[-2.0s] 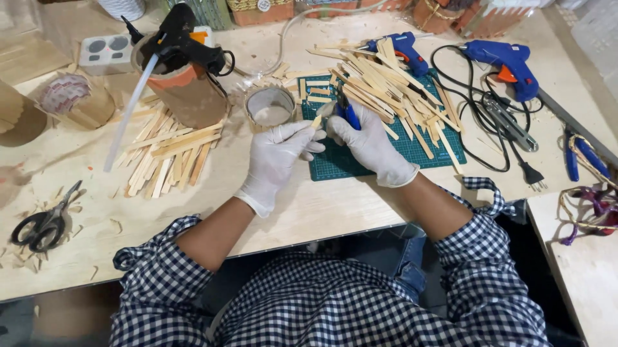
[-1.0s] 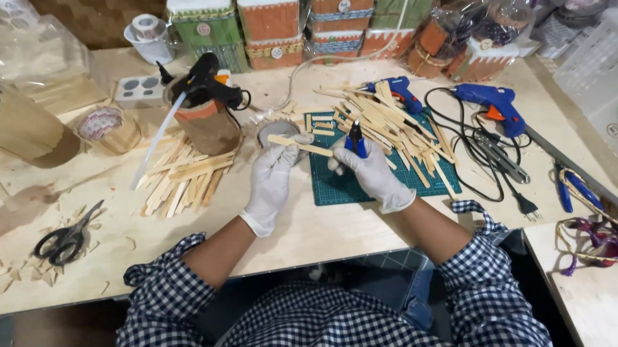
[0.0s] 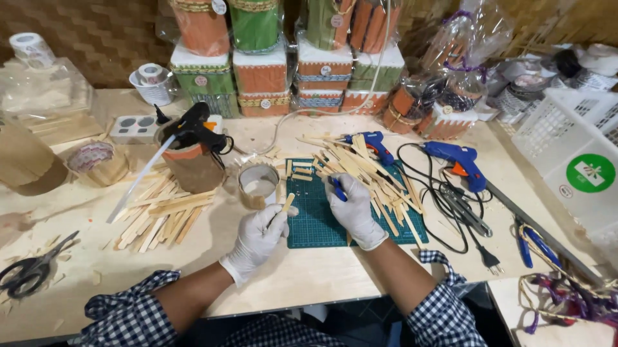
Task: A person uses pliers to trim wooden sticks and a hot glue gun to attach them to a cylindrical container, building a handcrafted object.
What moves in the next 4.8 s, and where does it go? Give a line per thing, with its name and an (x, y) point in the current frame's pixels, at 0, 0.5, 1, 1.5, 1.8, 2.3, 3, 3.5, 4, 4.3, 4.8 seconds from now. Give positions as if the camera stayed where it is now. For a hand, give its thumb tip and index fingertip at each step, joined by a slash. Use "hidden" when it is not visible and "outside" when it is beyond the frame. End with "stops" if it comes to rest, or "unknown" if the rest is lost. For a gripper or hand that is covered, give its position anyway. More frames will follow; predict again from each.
flat wooden craft stick: (286, 207) (287, 208) (286, 208) (284, 210) (285, 207) (287, 214) (304, 191) (296, 189) stops
small blue-handled cutting pliers: (338, 189) (325, 194) (310, 201) (319, 187) (316, 188) (314, 181) (323, 177) (325, 187) (319, 193) stops
left hand: (288, 211)/(292, 220) (286, 215)/(294, 215) (282, 211)/(294, 212) (288, 210)/(290, 209) (287, 212)/(293, 215) (291, 210)/(294, 202) (304, 182)/(307, 178) (299, 185)/(301, 175) (301, 190)/(302, 178) stops
right hand: (327, 184)/(327, 179) (318, 188)/(328, 191) (304, 193)/(314, 199) (312, 180)/(322, 187) (308, 183)/(320, 189) (308, 187)/(313, 185) (327, 170)/(311, 170) (319, 187)/(322, 188) (313, 193)/(316, 194) (314, 193)/(318, 195) (314, 193)/(320, 188)

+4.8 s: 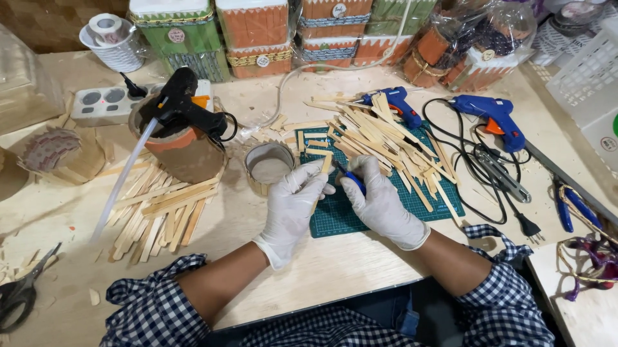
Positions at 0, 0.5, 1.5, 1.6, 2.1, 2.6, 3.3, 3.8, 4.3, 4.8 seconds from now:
small blue-handled cutting pliers: (351, 178) (349, 175) (350, 178) (351, 174) (346, 174) (348, 172) (351, 172) (364, 159) (357, 168) (348, 175)
left hand: (326, 178)/(328, 162) (326, 178)/(328, 162) (330, 180)/(331, 164) (329, 178)/(329, 162) (327, 174)/(327, 160) (328, 175)/(328, 158) (332, 179)/(333, 164) (329, 180)/(334, 167) (333, 185)/(337, 182) (321, 176)/(325, 169)
right hand: (343, 178)/(348, 169) (344, 178)/(337, 167) (343, 176)/(342, 172) (342, 174)/(341, 169) (341, 171)/(339, 160) (343, 172)/(338, 157) (345, 172)/(345, 168) (348, 160)/(344, 173) (331, 179)/(335, 174) (347, 174)/(346, 176)

